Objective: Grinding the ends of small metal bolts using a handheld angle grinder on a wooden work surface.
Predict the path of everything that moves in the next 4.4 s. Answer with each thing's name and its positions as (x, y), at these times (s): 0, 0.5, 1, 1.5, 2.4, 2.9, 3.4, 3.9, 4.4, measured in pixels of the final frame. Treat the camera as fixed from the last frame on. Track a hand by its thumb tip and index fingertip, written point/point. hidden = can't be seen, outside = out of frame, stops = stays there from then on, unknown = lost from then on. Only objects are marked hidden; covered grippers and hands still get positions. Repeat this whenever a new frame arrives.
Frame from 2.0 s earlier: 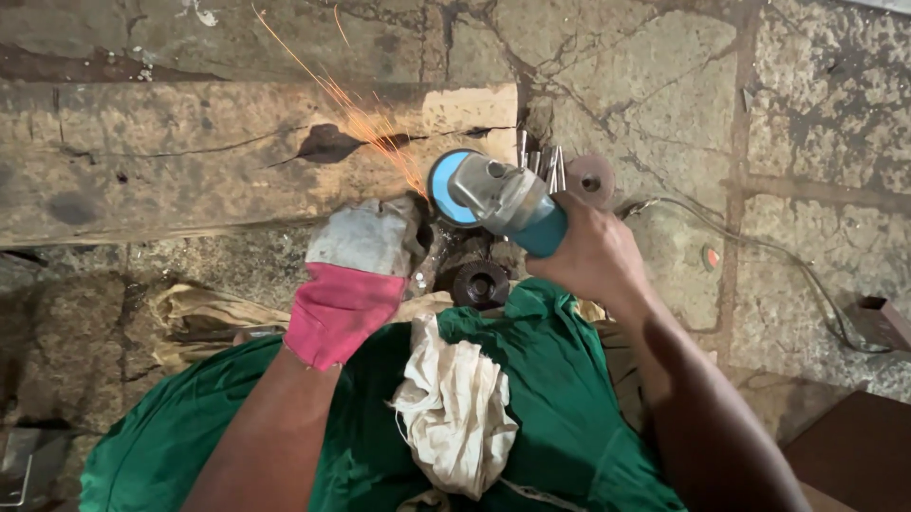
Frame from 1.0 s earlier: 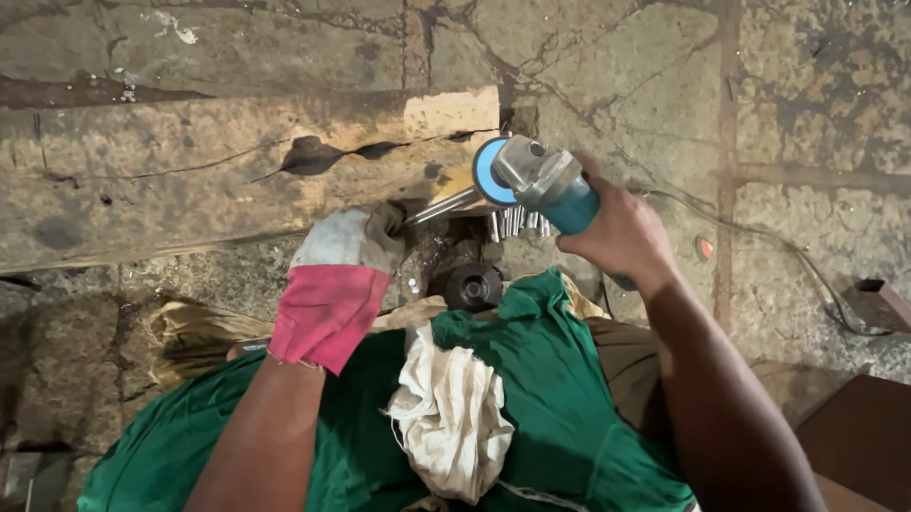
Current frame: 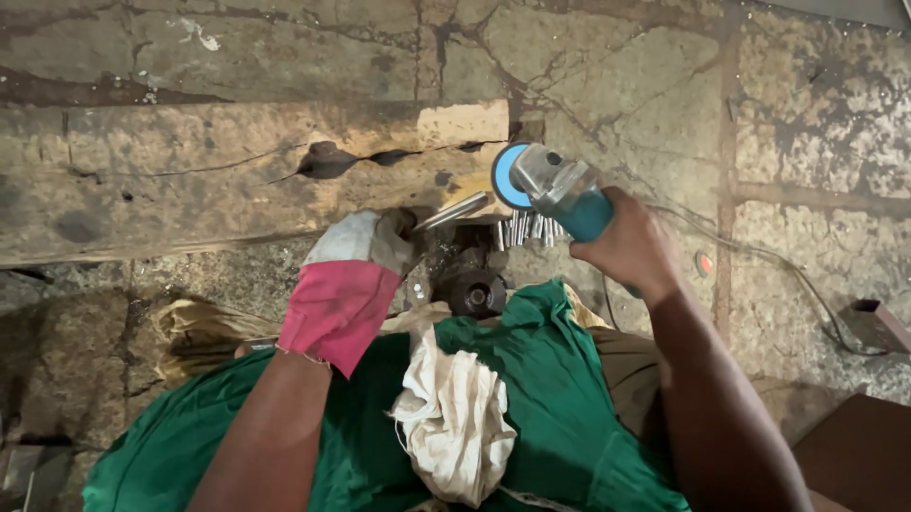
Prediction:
teal angle grinder with blue disc: (558, 189) (509, 200) (551, 185) (554, 182) (546, 187) (499, 200) (511, 194) (552, 180) (556, 182)
left hand: (407, 237)/(410, 222) (393, 239)/(398, 232) (398, 220)/(405, 223) (404, 247)/(406, 237) (396, 251)/(393, 219) (392, 251)/(387, 215) (399, 251)/(389, 214) (405, 256)/(395, 217) (413, 240)/(401, 231)
right hand: (573, 250)/(602, 188) (541, 263)/(560, 199) (568, 248)/(593, 184) (571, 246)/(598, 183) (563, 250)/(592, 189) (529, 264)/(553, 195) (534, 259)/(560, 196) (567, 243)/(593, 176) (578, 246)/(603, 187)

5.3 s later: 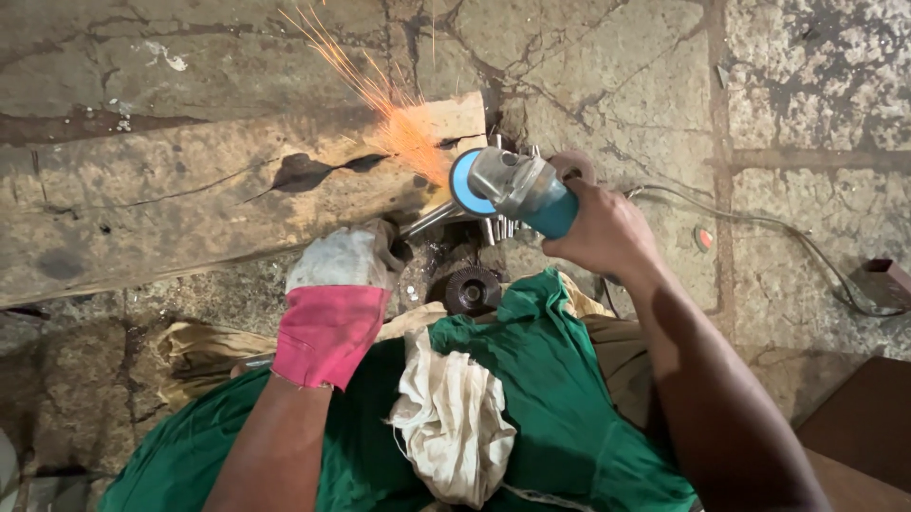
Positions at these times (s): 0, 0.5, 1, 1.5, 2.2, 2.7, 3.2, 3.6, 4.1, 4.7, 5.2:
teal angle grinder with blue disc: (520, 189) (533, 179) (511, 186) (508, 186) (489, 201) (481, 201) (473, 201) (486, 202) (478, 205) (521, 178) (506, 187)
small steel bolt rod: (430, 219) (420, 210) (419, 214) (416, 215) (407, 223) (404, 227) (407, 232) (414, 229) (407, 232) (427, 213) (419, 217)
left hand: (396, 256)/(388, 243) (369, 264)/(367, 236) (370, 268)/(366, 242) (373, 262)/(365, 235) (368, 267)/(366, 239) (370, 271)/(364, 246) (373, 272)/(372, 258) (383, 280)/(377, 241) (373, 284)/(372, 249) (380, 265)/(377, 242) (378, 271)/(374, 251)
right hand: (550, 250)/(569, 191) (556, 242)/(580, 180) (539, 249)/(561, 182) (531, 248)/(557, 183) (522, 264)/(541, 192) (517, 265)/(530, 200) (509, 263)/(526, 196) (521, 264)/(535, 202) (514, 267)/(527, 205) (546, 238)/(565, 169) (529, 250)/(554, 185)

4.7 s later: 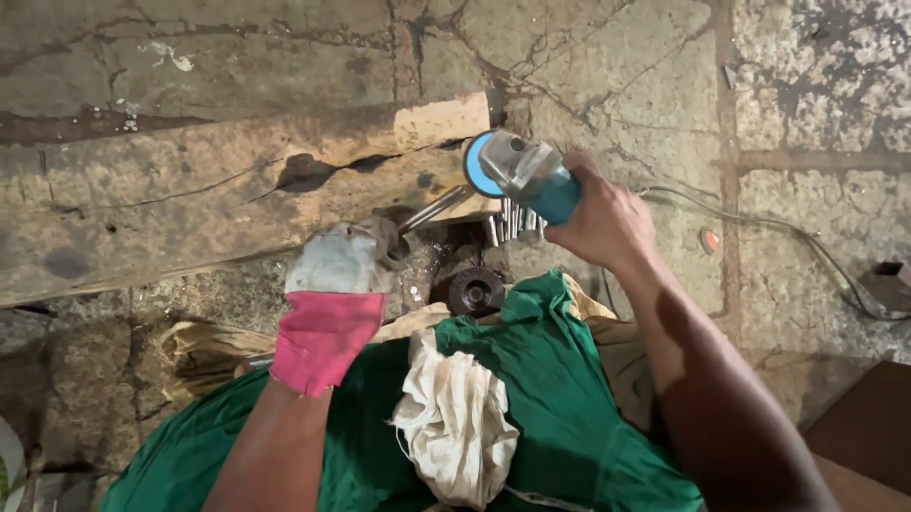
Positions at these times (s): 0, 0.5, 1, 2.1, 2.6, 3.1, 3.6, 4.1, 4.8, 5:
teal angle grinder with blue disc: (527, 175) (511, 184) (519, 181) (516, 198) (518, 191) (526, 202) (533, 190) (504, 200) (478, 187) (477, 193)
small steel bolt rod: (433, 209) (424, 213) (426, 210) (416, 212) (409, 210) (411, 204) (410, 204) (403, 210) stops
left hand: (386, 261)/(383, 238) (384, 266)/(380, 247) (379, 268)/(371, 242) (389, 252)/(386, 246) (382, 245)/(377, 240) (375, 228)/(376, 222) (370, 235)/(374, 234) (374, 242)/(374, 239) (365, 240)/(369, 239) (370, 251)/(372, 237)
right hand: (552, 234)/(570, 165) (534, 246)/(559, 182) (539, 243)/(565, 182) (545, 257)/(567, 187) (543, 249)/(566, 178) (555, 260)/(573, 199) (555, 252)/(583, 184) (533, 257)/(552, 186) (509, 247)/(525, 183) (510, 252)/(526, 185)

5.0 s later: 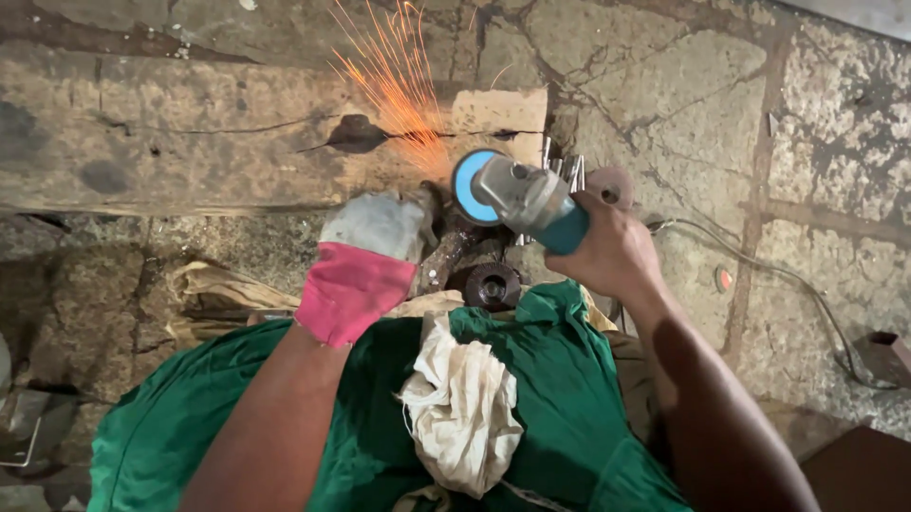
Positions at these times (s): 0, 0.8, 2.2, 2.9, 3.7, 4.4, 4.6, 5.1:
teal angle grinder with blue disc: (527, 199) (535, 218) (547, 198) (547, 221) (554, 219) (568, 217) (567, 204) (559, 223)
small steel bolt rod: (449, 207) (447, 208) (459, 206) (456, 208) (461, 203) (465, 201) stops
left hand: (414, 238)/(417, 225) (416, 232)/(416, 224) (423, 224)/(420, 229) (425, 230)/(422, 228) (427, 222)/(420, 232) (422, 227)/(423, 229) (427, 242)/(427, 231) (420, 222)/(414, 233)
right hand: (551, 262)/(576, 199) (564, 273)/(580, 204) (569, 261)/(593, 193) (576, 277)/(591, 204) (579, 279)/(600, 207) (590, 277)/(610, 214) (584, 266)/(609, 202) (588, 280)/(606, 213)

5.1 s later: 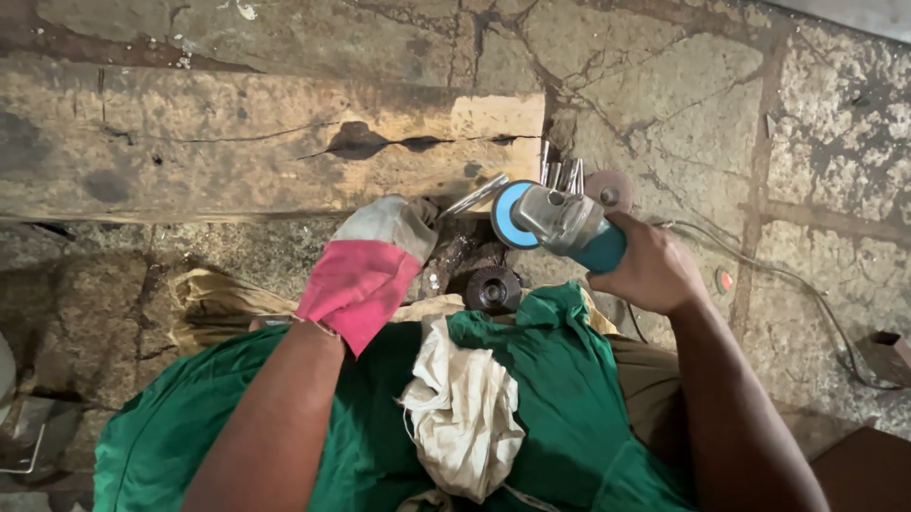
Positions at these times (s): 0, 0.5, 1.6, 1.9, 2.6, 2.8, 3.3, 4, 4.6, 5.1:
teal angle grinder with blue disc: (565, 223) (554, 184) (524, 202) (545, 230) (598, 207) (598, 204) (586, 194) (531, 196) (537, 199) (586, 190)
small steel bolt rod: (474, 195) (467, 202) (447, 211) (474, 194) (479, 200) (480, 203) (477, 202) (457, 210) (461, 211) (484, 203)
left hand: (427, 219)/(421, 231) (422, 233)/(429, 223) (416, 244)/(429, 203) (428, 219)/(431, 212) (431, 212)/(442, 207) (440, 217)/(443, 210) (427, 211)/(444, 204) (424, 208)/(433, 206) (433, 209)/(446, 204) (433, 218)/(447, 210)
right hand: (592, 281)/(612, 215) (571, 251)/(602, 182) (557, 263)/(574, 201) (577, 284)/(587, 219) (612, 274)/(643, 215) (611, 271)/(639, 216) (599, 262)/(630, 203) (555, 262)/(584, 196) (563, 264)/(585, 201) (594, 256)/(629, 185)

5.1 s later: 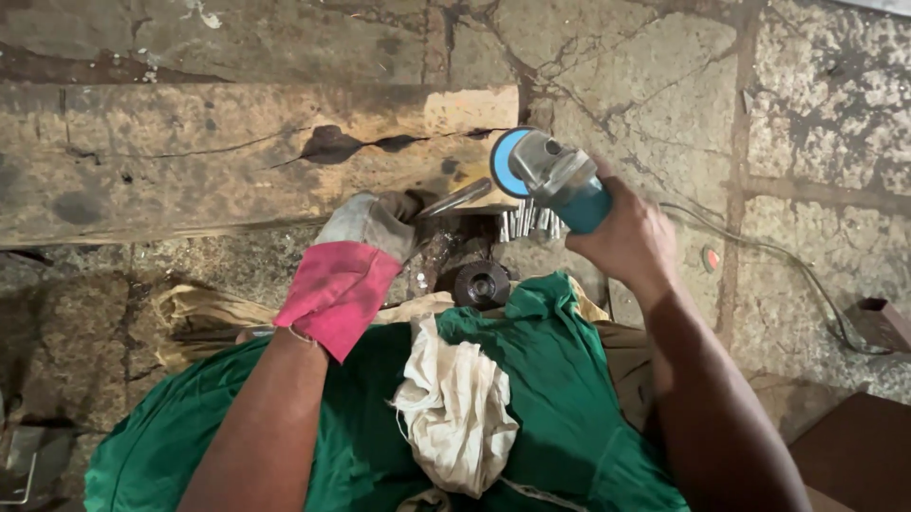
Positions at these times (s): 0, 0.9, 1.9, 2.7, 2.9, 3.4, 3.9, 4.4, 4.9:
teal angle grinder with blue disc: (557, 176) (499, 198) (536, 181) (539, 190) (518, 193) (516, 195) (501, 198) (549, 181) (527, 192)
small steel bolt rod: (454, 198) (423, 213) (451, 205) (448, 208) (439, 214) (439, 214) (431, 215) (448, 205) (445, 212)
left hand: (402, 218)/(418, 208) (398, 211)/(398, 214) (404, 220)/(411, 216) (395, 224)/(400, 221) (402, 233)/(400, 220) (423, 226)/(416, 213) (418, 233)/(403, 223) (397, 232)/(399, 228) (402, 244)/(402, 232)
right hand: (569, 243)/(600, 168) (527, 264)/(549, 200) (553, 245)/(583, 182) (564, 253)/(585, 195) (549, 258)/(567, 200) (548, 262)/(567, 199) (525, 256)/(548, 204) (563, 243)/(593, 188) (549, 256)/(575, 197)

